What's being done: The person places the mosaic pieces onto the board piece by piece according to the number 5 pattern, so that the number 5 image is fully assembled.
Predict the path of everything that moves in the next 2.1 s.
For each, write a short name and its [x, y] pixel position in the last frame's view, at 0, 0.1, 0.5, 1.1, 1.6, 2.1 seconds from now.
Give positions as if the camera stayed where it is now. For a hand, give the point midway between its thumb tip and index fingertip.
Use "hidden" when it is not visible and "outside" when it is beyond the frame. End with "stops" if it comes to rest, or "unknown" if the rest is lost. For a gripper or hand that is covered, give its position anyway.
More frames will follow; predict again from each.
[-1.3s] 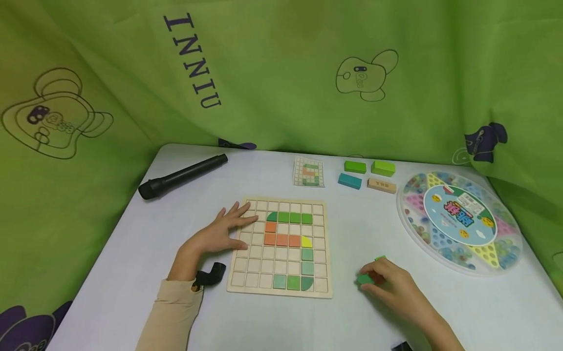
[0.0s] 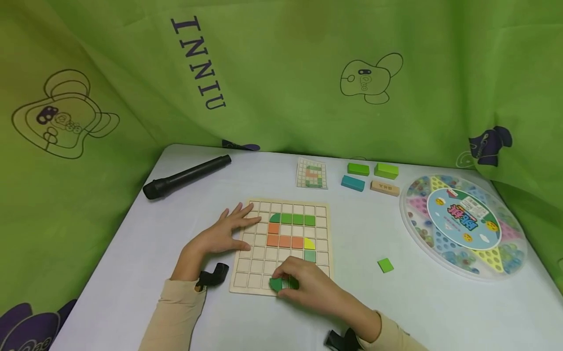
right hand: [275, 289] [269, 287] [269, 286] [352, 258] [375, 262] unknown

